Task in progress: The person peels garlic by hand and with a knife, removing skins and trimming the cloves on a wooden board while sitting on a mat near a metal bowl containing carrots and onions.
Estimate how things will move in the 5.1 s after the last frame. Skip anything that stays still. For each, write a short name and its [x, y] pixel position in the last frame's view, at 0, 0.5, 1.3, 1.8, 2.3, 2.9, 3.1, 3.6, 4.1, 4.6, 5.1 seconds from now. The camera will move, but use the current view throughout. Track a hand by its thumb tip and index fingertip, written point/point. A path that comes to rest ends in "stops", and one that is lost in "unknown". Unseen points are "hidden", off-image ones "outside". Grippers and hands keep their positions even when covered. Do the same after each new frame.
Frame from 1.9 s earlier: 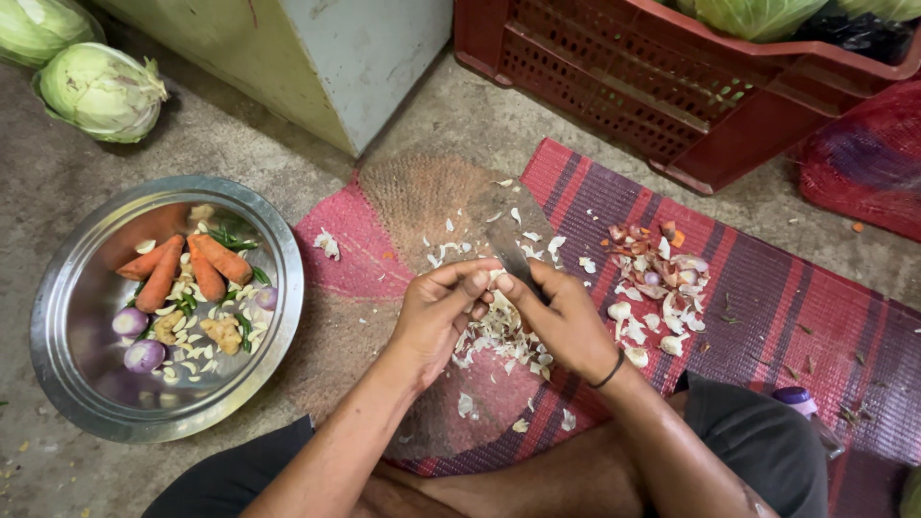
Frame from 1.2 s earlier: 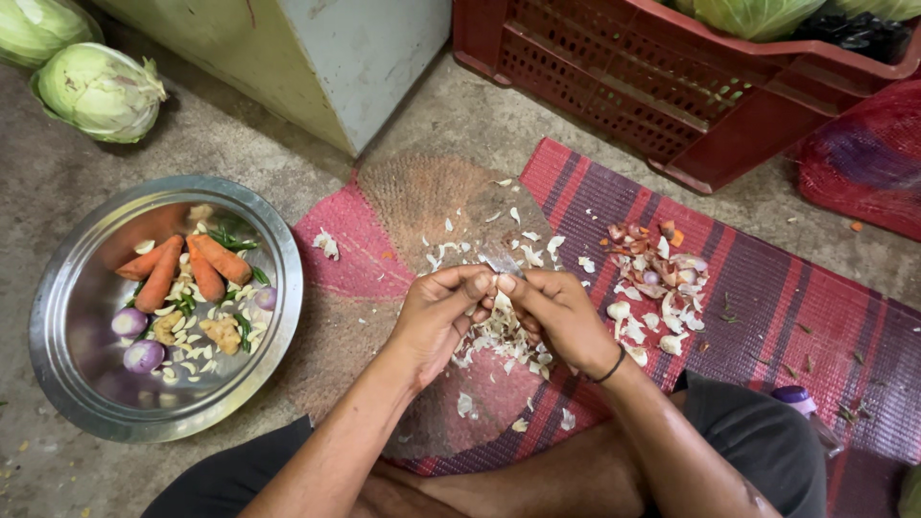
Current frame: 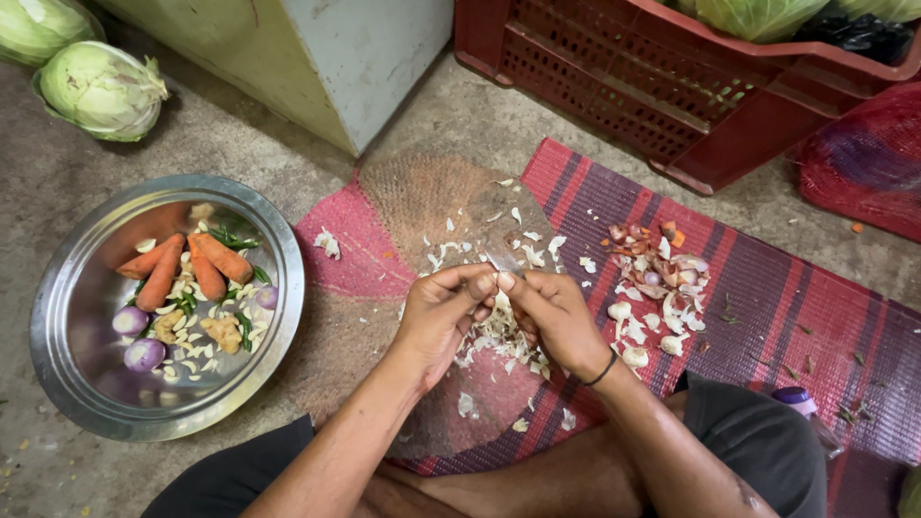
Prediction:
small kitchen knife: [514, 273] [486, 305] [520, 268] [519, 266] [486, 290] [485, 289] [485, 290] [474, 287] [482, 311] [489, 316] [496, 312]
garlic clove: [497, 281] [473, 268] [480, 272] [490, 274] [472, 274] [470, 270] [472, 271] [470, 284] [468, 291] [467, 290] [473, 283]
left hand: [486, 280]/[496, 272] [466, 263]/[482, 250] [471, 268]/[482, 261] [482, 274]/[491, 267] [463, 268]/[461, 262] [460, 271]/[465, 256] [462, 273]/[466, 258] [462, 287]/[464, 267] [455, 296]/[458, 272] [459, 296]/[459, 274] [465, 293]/[465, 267]
right hand: [510, 279]/[521, 316] [479, 315]/[485, 325] [500, 283]/[510, 279] [509, 281]/[510, 282] [492, 301]/[489, 284] [492, 304]/[485, 279] [490, 309]/[487, 281] [493, 322]/[487, 293] [499, 345]/[492, 317] [502, 347]/[497, 317] [510, 342]/[507, 329]

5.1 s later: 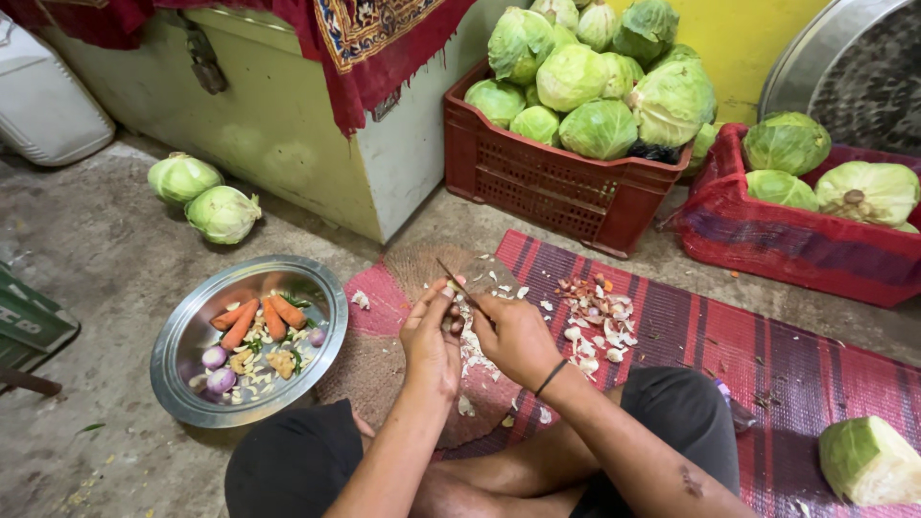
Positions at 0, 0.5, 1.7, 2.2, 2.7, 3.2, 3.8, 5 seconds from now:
small kitchen knife: [466, 295] [472, 300] [472, 309] [482, 297] [502, 287] [527, 293] [514, 301] [500, 313]
garlic clove: [452, 289] [455, 292] [460, 319] [466, 315] [480, 305] [430, 308] hidden hidden
left hand: [446, 294]/[446, 281] [449, 292]/[452, 282] [459, 316]/[466, 300] [459, 307]/[469, 305] [470, 303]/[476, 304] [423, 303]/[430, 297] [370, 295]/[374, 293] [451, 326]/[457, 320]
right hand: [476, 313]/[475, 309] [476, 318]/[479, 327] [464, 327]/[461, 308] [472, 317]/[472, 316] [490, 308]/[490, 308] [512, 311]/[516, 314] [497, 318]/[505, 321] [476, 328]/[478, 326]

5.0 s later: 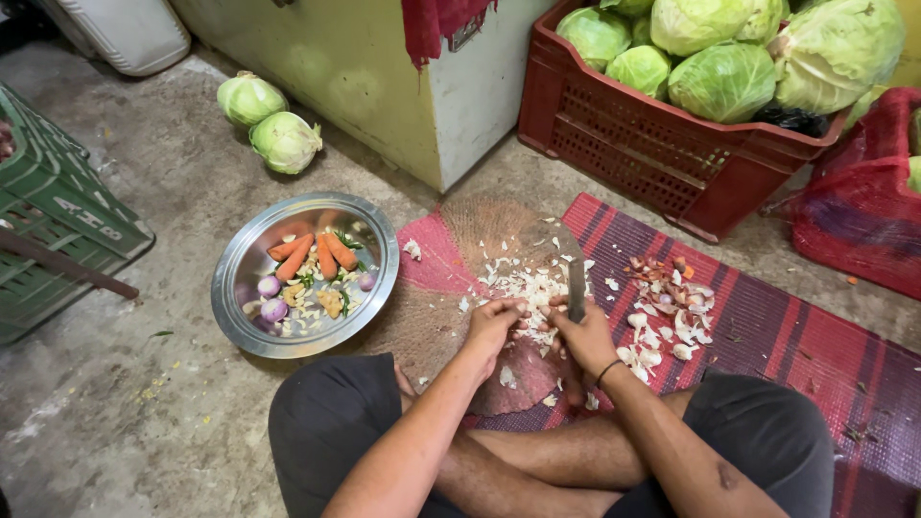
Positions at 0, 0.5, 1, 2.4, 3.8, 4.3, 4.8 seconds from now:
small kitchen knife: [577, 302] [544, 327] [548, 302] [547, 296] [548, 314] [568, 293] [566, 290]
garlic clove: [521, 308] [507, 294] [533, 306] [543, 309] [533, 328] [543, 309] [538, 305]
left hand: [521, 308]/[527, 303] [506, 293]/[509, 283] [531, 307]/[535, 301] [533, 309]/[537, 303] [511, 290]/[538, 303] [535, 308]/[542, 306] [525, 303]/[530, 297]
right hand: [548, 314]/[550, 313] [545, 347]/[544, 348] [543, 311]/[553, 325] [553, 309]/[557, 339] [542, 331]/[549, 328] [555, 316]/[553, 310] [555, 307]/[556, 314]

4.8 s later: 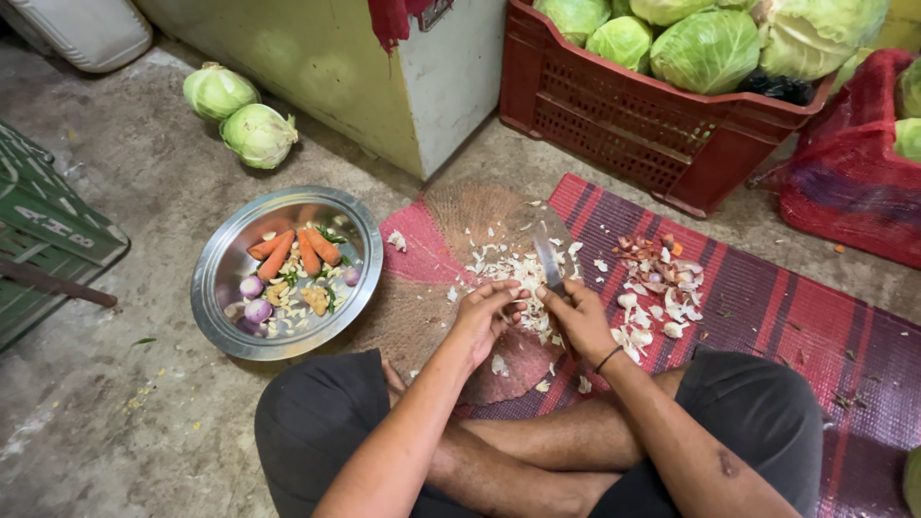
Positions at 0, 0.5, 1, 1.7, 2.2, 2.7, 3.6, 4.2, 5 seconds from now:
small kitchen knife: [553, 276] [534, 281] [538, 282] [534, 285] [538, 281] [533, 284] [541, 278] [539, 283] [534, 289]
right hand: [542, 295]/[543, 301] [538, 296]/[531, 309] [535, 297]/[535, 315] [535, 295]/[547, 324] [543, 292]/[545, 320] [535, 295]/[542, 324] [542, 290]/[545, 315] [533, 299]/[537, 315] [532, 296]/[550, 327]

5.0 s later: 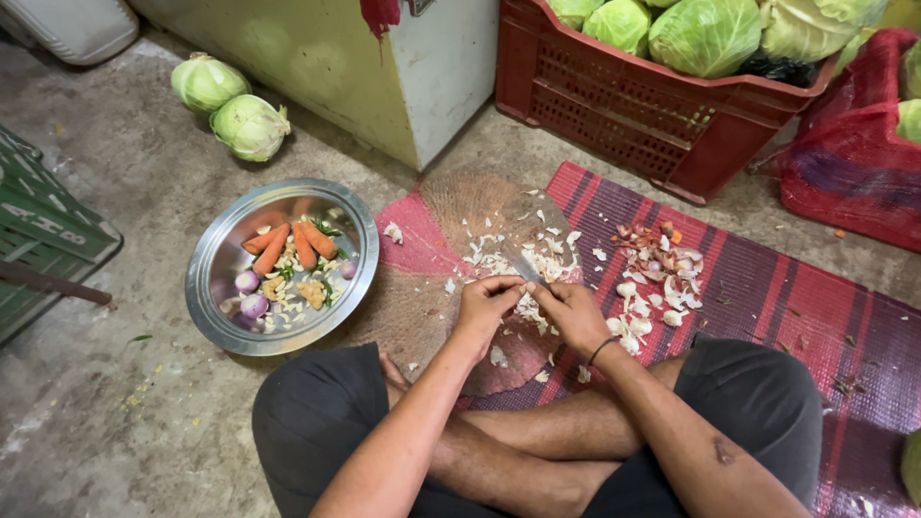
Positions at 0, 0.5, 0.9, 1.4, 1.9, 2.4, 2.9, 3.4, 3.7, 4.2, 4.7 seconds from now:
small kitchen knife: [534, 279] [537, 275] [534, 274] [536, 275] [534, 275] [533, 273] [531, 271] [532, 274] [546, 269] [557, 265] [544, 269]
left hand: [523, 290]/[525, 282] [522, 288]/[527, 282] [514, 284]/[518, 273] [519, 286]/[524, 276] [521, 284]/[527, 277] [517, 286]/[524, 281] [520, 287]/[524, 283] [522, 289]/[527, 284] [509, 279]/[515, 266] stops
right hand: [531, 287]/[550, 317] [537, 285]/[547, 314] [534, 284]/[544, 313] [536, 284]/[541, 312] [538, 285]/[545, 316] [538, 283]/[545, 315] [537, 283]/[545, 316] [537, 283]/[542, 317] [545, 277]/[546, 305] [548, 283]/[545, 298] [538, 286]/[538, 295]

